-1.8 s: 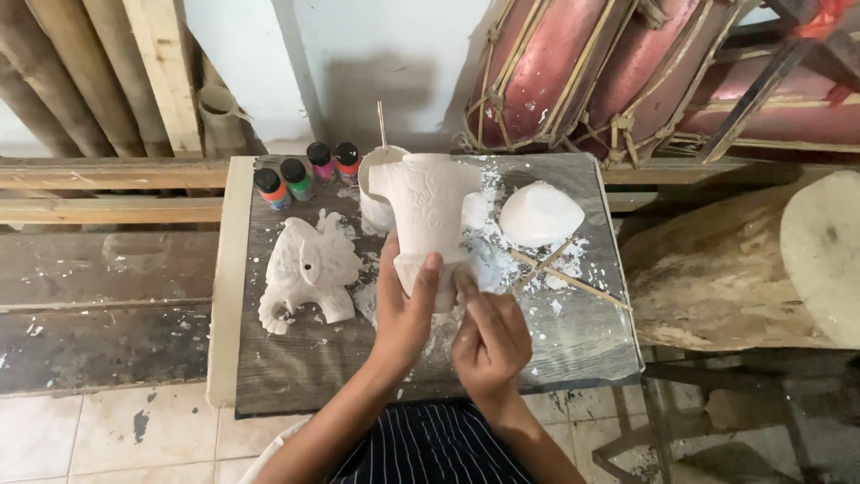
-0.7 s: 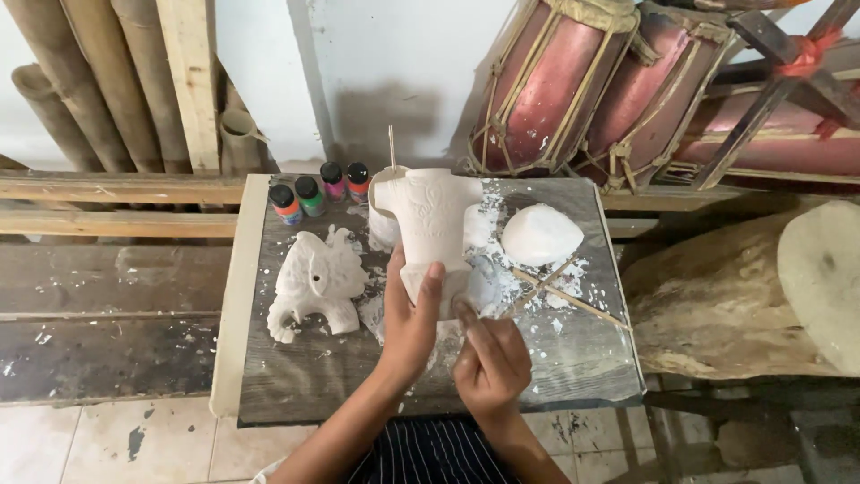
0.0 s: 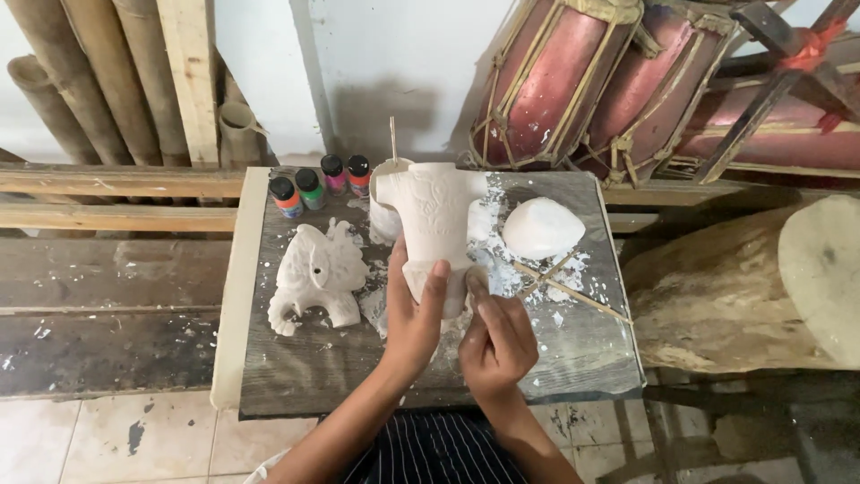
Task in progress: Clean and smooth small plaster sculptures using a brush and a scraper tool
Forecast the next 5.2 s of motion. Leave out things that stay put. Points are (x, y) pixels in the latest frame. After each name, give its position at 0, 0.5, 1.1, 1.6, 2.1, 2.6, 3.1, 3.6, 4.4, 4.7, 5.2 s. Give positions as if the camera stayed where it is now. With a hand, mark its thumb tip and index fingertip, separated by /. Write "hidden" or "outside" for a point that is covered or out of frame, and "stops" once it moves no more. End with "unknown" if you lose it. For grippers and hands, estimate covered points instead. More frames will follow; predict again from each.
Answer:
white plaster torso sculpture: (434, 231) (428, 228) (422, 226) (437, 231) (431, 230) (430, 237) (434, 232) (424, 212) (425, 210) (432, 212) (434, 217)
brown sandpaper piece: (476, 282) (486, 297) (486, 297) (479, 290) (471, 286) (472, 283) (478, 276) (460, 281) (462, 282) (470, 277) (475, 277)
left hand: (438, 265)/(419, 226) (435, 261)/(427, 226) (422, 256)/(420, 228) (443, 271)/(423, 230) (441, 270)/(407, 228) (444, 278)/(409, 232) (445, 275)/(401, 236) (432, 248)/(396, 210) (437, 248)/(394, 209) (441, 248)/(401, 211) (445, 257)/(400, 221)
right hand: (484, 301)/(479, 288) (493, 297)/(475, 289) (488, 303)/(474, 280) (485, 316)/(478, 298) (476, 325)/(471, 299) (478, 316)/(477, 294) (488, 312)/(478, 282) (463, 320)/(464, 296) (472, 322)/(463, 293) (477, 315)/(475, 289) (485, 313)/(478, 289)

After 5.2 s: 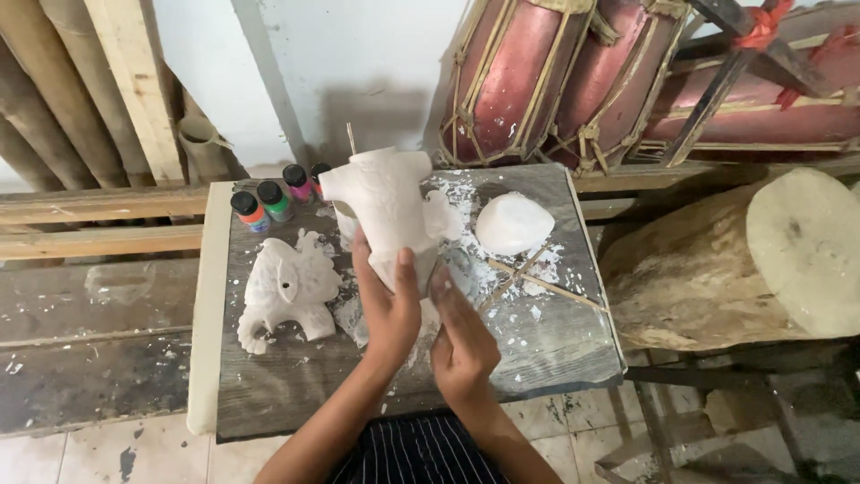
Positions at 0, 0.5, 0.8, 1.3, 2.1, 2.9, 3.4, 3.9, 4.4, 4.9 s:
white plaster torso sculpture: (392, 218) (407, 216) (402, 218) (391, 205) (378, 204) (381, 211) (396, 219) (385, 204) (399, 219) (416, 228)
brown sandpaper piece: (438, 276) (455, 257) (453, 251) (436, 271) (423, 278) (423, 267) (440, 255) (426, 274) (469, 266) (487, 288)
left hand: (404, 258)/(359, 224) (420, 258)/(371, 221) (420, 258)/(373, 223) (403, 247)/(354, 210) (395, 241)/(346, 212) (393, 246)/(354, 217) (412, 252)/(368, 224) (396, 236)/(356, 207) (378, 240)/(382, 215) (378, 237)/(420, 250)
right hand: (451, 312)/(441, 288) (463, 296)/(461, 267) (459, 287)/(455, 258) (442, 309)/(431, 281) (431, 313)/(422, 288) (434, 300)/(424, 276) (445, 287)/(435, 261) (434, 302)/(417, 277) (482, 265)/(489, 253) (508, 285)/(504, 271)

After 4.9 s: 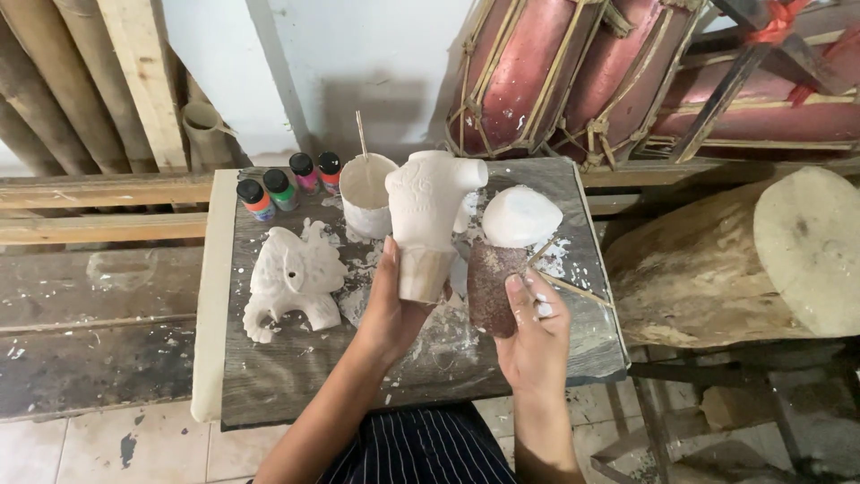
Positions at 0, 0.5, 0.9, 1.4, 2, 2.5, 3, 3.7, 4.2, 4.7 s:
white plaster torso sculpture: (426, 225) (423, 222) (417, 220) (411, 221) (423, 220) (418, 211) (416, 210) (427, 206) (415, 201) (416, 205)
brown sandpaper piece: (494, 286) (456, 281) (449, 286) (448, 282) (466, 253) (455, 266) (451, 282) (469, 261) (450, 269) (458, 255)
left hand: (387, 234)/(429, 247) (405, 249)/(422, 225) (402, 251)/(409, 225) (403, 250)/(410, 225) (419, 239)/(399, 219) (402, 246)/(397, 215) (407, 245)/(394, 209) (432, 245)/(395, 206) (431, 239)/(380, 201) (431, 246)/(380, 210)
right hand: (516, 284)/(512, 270) (469, 326)/(452, 292) (456, 328)/(450, 297) (460, 319)/(450, 293) (474, 284)/(465, 257) (455, 304)/(456, 273) (458, 317)/(452, 290) (474, 286)/(471, 265) (457, 305)/(451, 277) (467, 288)/(459, 262)

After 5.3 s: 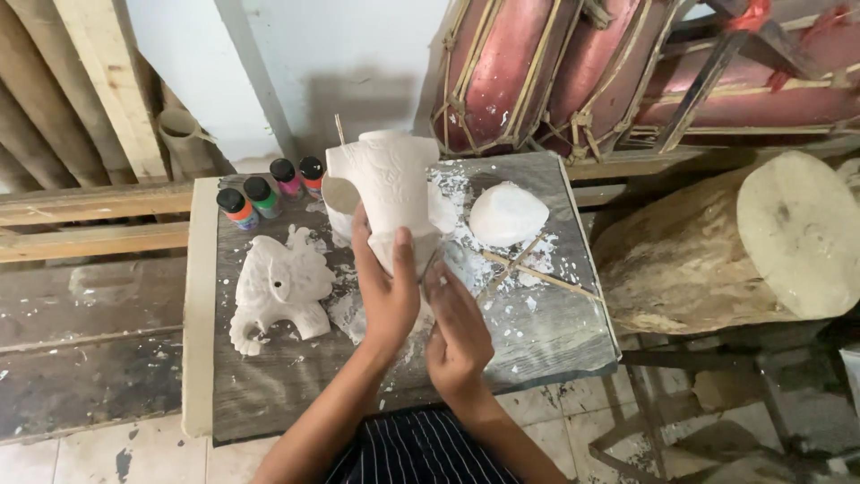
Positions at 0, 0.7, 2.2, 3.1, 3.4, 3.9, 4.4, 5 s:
white plaster torso sculpture: (395, 202) (403, 212) (417, 212) (401, 187) (408, 194) (399, 184) (394, 191) (409, 194)
brown sandpaper piece: (433, 274) (445, 258) (461, 251) (438, 255) (453, 236) (436, 253) (434, 254) (448, 238)
left hand: (402, 238)/(363, 201) (414, 249)/(370, 211) (426, 248)/(386, 201) (412, 224)/(363, 183) (428, 228)/(373, 184) (415, 220)/(363, 178) (412, 230)/(358, 189) (419, 228)/(366, 179)
right hand: (440, 303)/(436, 281) (455, 291)/(449, 265) (465, 282)/(463, 258) (444, 290)/(438, 262) (459, 264)/(450, 235) (445, 285)/(429, 261) (450, 287)/(437, 260) (456, 273)/(448, 246)

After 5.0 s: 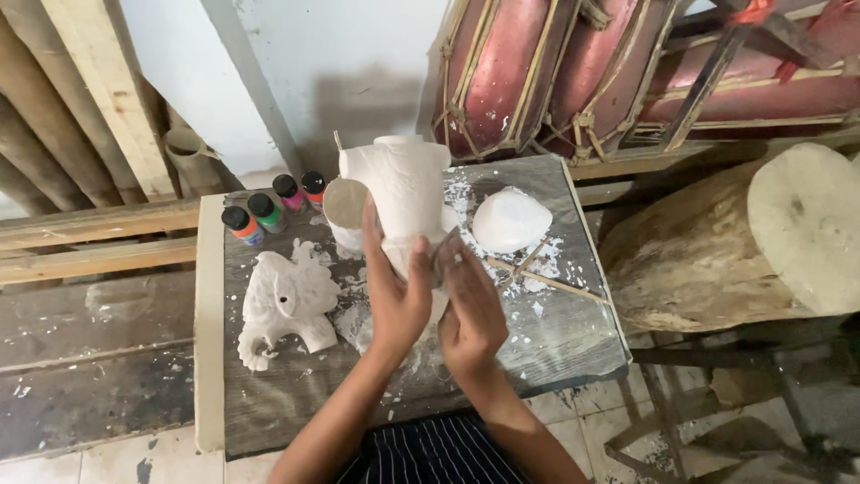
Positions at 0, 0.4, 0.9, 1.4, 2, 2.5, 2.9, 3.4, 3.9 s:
white plaster torso sculpture: (406, 208) (412, 216) (418, 222) (452, 231) (451, 308) (425, 314) (424, 303) (406, 322) (420, 330)
brown sandpaper piece: (447, 250) (473, 278) (492, 287) (606, 267) (513, 255) (476, 306) (470, 309) (461, 340) (464, 280)
left hand: (417, 242)/(363, 195) (412, 239)/(381, 203) (432, 270)/(420, 224) (441, 317)/(417, 194) (436, 310)/(441, 276) (439, 231)/(440, 234) (424, 275)/(415, 230) (438, 313)/(412, 251) (447, 312)/(435, 259)
right hand: (457, 284)/(447, 258) (482, 281)/(478, 259) (520, 279)/(515, 262) (622, 257)/(623, 227) (520, 236)/(501, 207) (455, 309)/(459, 276) (458, 306)/(457, 279) (463, 335)/(449, 316) (466, 289)/(459, 288)

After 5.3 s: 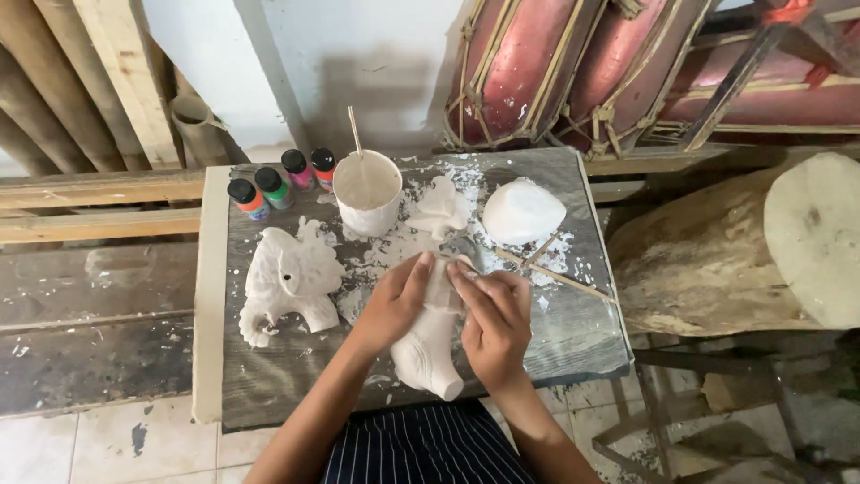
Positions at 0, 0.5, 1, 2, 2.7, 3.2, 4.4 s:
white plaster torso sculpture: (429, 327) (421, 318) (426, 314) (426, 301) (428, 306) (429, 306) (433, 312)
brown sandpaper piece: (461, 265) (453, 289) (455, 262) (447, 285) (448, 286) (458, 264) (491, 272)
left hand: (433, 256)/(447, 259) (419, 247)/(437, 260) (425, 248)/(430, 267) (422, 237)/(430, 251) (420, 245)/(423, 267) (432, 244)/(437, 250) (422, 250)/(432, 265)
right hand: (474, 290)/(449, 269) (462, 316)/(437, 297) (462, 287)/(440, 267) (463, 311)/(434, 294) (458, 311)/(444, 293) (466, 293)/(444, 274) (491, 259)/(494, 251)

